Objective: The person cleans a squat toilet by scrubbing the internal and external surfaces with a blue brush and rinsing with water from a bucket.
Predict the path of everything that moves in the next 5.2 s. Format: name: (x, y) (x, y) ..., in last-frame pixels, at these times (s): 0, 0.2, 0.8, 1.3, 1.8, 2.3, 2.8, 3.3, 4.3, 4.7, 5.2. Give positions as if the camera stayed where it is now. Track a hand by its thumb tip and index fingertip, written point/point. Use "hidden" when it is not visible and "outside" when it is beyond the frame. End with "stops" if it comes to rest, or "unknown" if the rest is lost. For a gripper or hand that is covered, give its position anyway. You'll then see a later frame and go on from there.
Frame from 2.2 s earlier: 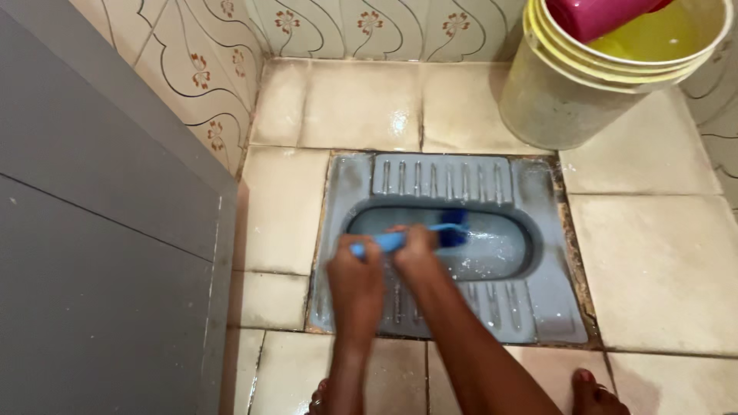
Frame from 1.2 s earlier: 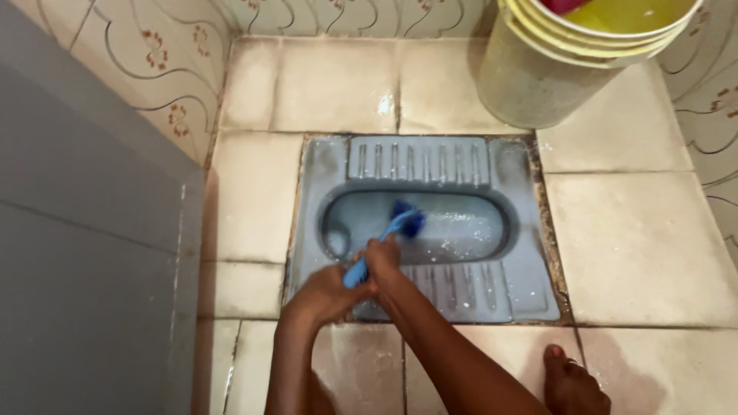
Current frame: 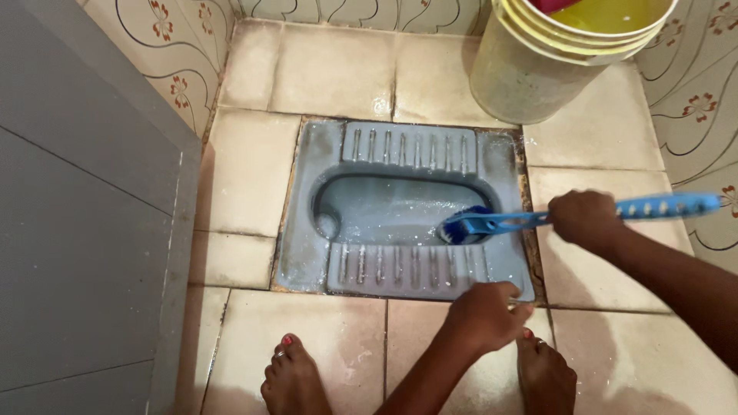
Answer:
blue toilet brush: (553, 217) (542, 209) (539, 203) (480, 213) (429, 228) (447, 203) (511, 206) (438, 222) (423, 222) (484, 201) (466, 204)
left hand: (531, 312)/(513, 303) (502, 287)/(491, 278) (349, 210)/(348, 205) (327, 207)/(329, 203) (314, 210)/(317, 206) (288, 206)/(286, 198) (291, 204)/(292, 197) (292, 204)/(294, 197) (292, 207)/(295, 201) (289, 208)/(292, 201) (296, 207)/(299, 202)
right hand: (554, 224)/(552, 221) (541, 212)/(522, 194) (532, 213)/(515, 193) (473, 220)/(466, 203) (421, 235)/(416, 218) (452, 206)/(432, 186) (496, 214)/(486, 197) (431, 228)/(421, 213) (413, 230)/(408, 217) (472, 208)/(469, 195) (458, 210)/(453, 196)

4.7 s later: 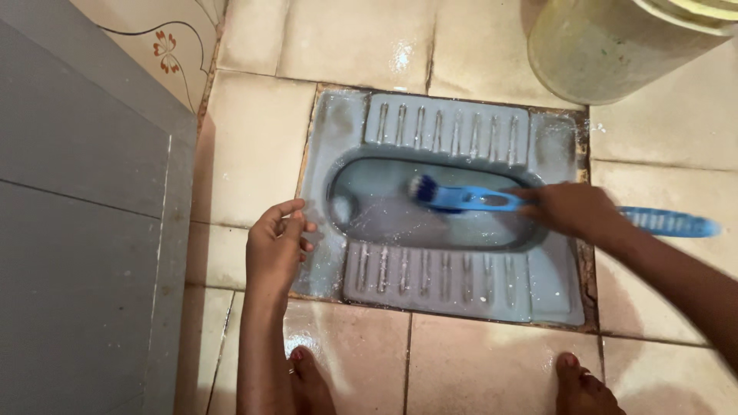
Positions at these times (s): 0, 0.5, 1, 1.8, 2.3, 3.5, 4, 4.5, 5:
blue toilet brush: (536, 204) (514, 208) (551, 219) (425, 225) (499, 256) (403, 276) (424, 280) (441, 281) (451, 287)
left hand: (299, 214)/(304, 203) (308, 212)/(312, 203) (322, 210)/(325, 200) (320, 207)/(324, 198) (284, 198)/(288, 185) (176, 192)/(175, 165) (197, 188)/(196, 167) stops
right hand: (521, 214)/(516, 194) (503, 216)/(498, 196) (537, 232)/(524, 211) (412, 231)/(408, 221) (496, 269)/(492, 253) (398, 286)/(398, 252) (410, 289)/(410, 249) (426, 292)/(428, 251) (433, 303)/(421, 257)

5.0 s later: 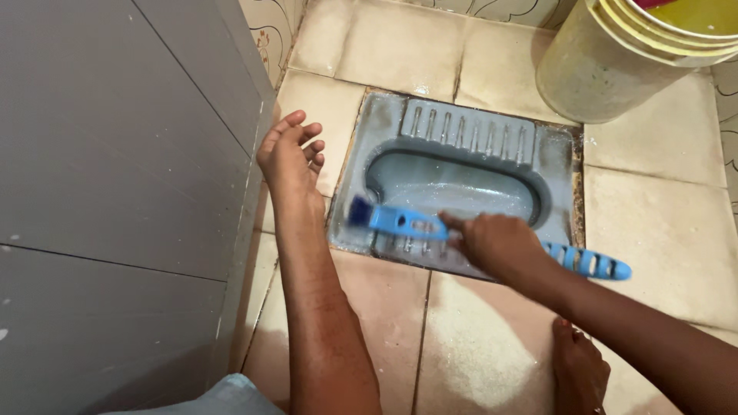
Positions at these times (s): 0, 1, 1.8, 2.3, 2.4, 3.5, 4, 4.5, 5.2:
blue toilet brush: (464, 234) (501, 253) (505, 248) (526, 258) (516, 251) (575, 252) (608, 275) (696, 303) outside
left hand: (300, 130)/(301, 116) (302, 138)/(305, 124) (299, 135)/(303, 123) (301, 139)/(305, 127) (303, 138)/(307, 127) (313, 143)/(317, 132) (306, 146)/(312, 137) (320, 151)/(327, 144) (339, 147)/(344, 140)
right hand: (449, 244)/(441, 213) (484, 265)/(479, 233) (492, 256)/(484, 225) (515, 269)/(503, 238) (507, 263)/(499, 230) (564, 261)/(547, 230) (596, 286)/(565, 251) (685, 317)/(658, 277) (725, 332)/(698, 294)

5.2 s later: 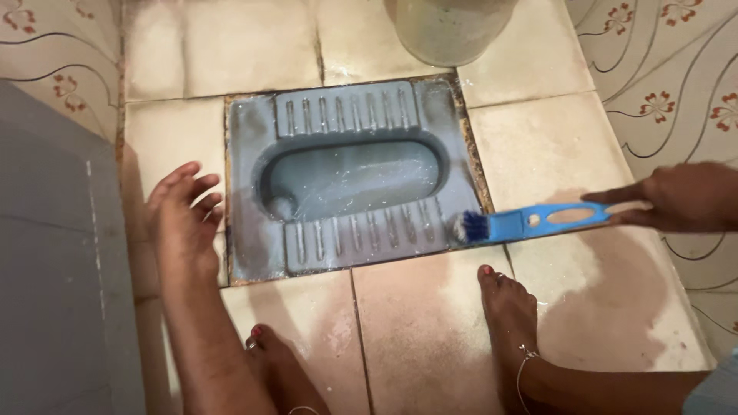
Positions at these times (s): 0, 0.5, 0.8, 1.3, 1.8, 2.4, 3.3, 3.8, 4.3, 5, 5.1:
blue toilet brush: (620, 211) (578, 207) (574, 209) (558, 190) (585, 211) (543, 242) (555, 164) (531, 152) (493, 159) (458, 208) (449, 214)
left hand: (190, 180)/(196, 169) (241, 172)/(248, 161) (266, 167)/(275, 160) (299, 174)/(308, 168) (331, 173)/(338, 170) (360, 171)/(363, 166) (350, 174)/(353, 169) (351, 176)/(353, 172) (352, 171)/(354, 167) (396, 194)/(394, 208) (412, 205)/(407, 224)
right hand: (610, 224)/(586, 196) (572, 221)/(552, 192) (568, 221)/(549, 194) (551, 205)/(536, 181) (581, 222)/(557, 195) (538, 255)/(510, 227) (545, 179)/(531, 151) (519, 166)/(506, 138) (485, 171)/(490, 164) (448, 208)/(447, 212) (440, 218)/(443, 225)

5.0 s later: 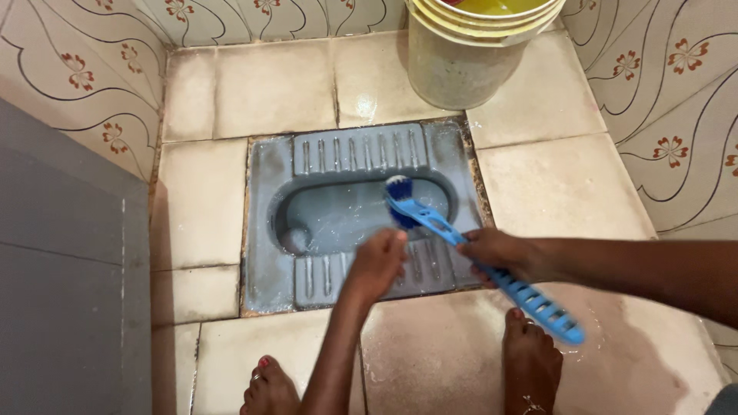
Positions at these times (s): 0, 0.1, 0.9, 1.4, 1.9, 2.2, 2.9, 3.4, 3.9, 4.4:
blue toilet brush: (467, 247) (458, 252) (382, 241) (383, 220) (392, 233) (354, 236) (374, 216) (356, 235) (377, 230) (371, 232)
left hand: (403, 233)/(402, 246) (418, 244)/(415, 262) (351, 285)/(342, 260) (345, 253)/(343, 241) (352, 275)/(355, 253) (286, 249)/(320, 237) (340, 260)/(338, 237) (310, 272)/(327, 248) (335, 271)/(346, 241) (360, 259)/(351, 271)
right hand: (457, 246)/(457, 250) (448, 257)/(452, 263) (450, 202)/(476, 188) (526, 188)/(549, 182) (515, 184)/(539, 175) (507, 183)/(532, 174) (500, 184)/(523, 174) (493, 182)/(513, 173) stops

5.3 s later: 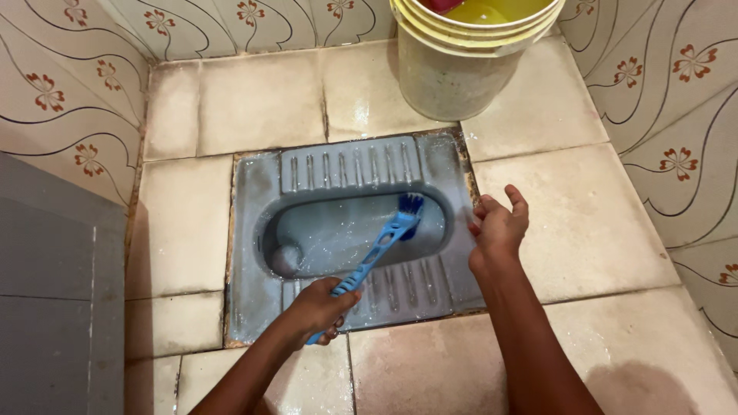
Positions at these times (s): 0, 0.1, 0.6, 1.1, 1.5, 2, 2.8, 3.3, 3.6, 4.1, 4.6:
blue toilet brush: (371, 259) (357, 264) (356, 265) (364, 247) (377, 250) (403, 261) (340, 247) (307, 259) (391, 274) (287, 275) (382, 301)
left hand: (358, 294)/(350, 301) (346, 296)/(338, 307) (362, 299)/(357, 299) (317, 284)/(326, 256) (350, 291)/(338, 297) (356, 308)/(355, 307) (289, 284)/(289, 287) (281, 300)/(269, 308) (374, 311)/(360, 322) (282, 296)/(263, 320) (386, 318)/(368, 331)
right hand: (484, 200)/(507, 188) (486, 200)/(509, 188) (477, 200)/(497, 187) (483, 194)/(503, 180) (479, 197)/(499, 183) (480, 199)/(496, 183) (497, 201)/(513, 184) (496, 199)/(512, 181) (483, 198)/(499, 180) (484, 203)/(498, 186) (406, 243)/(408, 230)

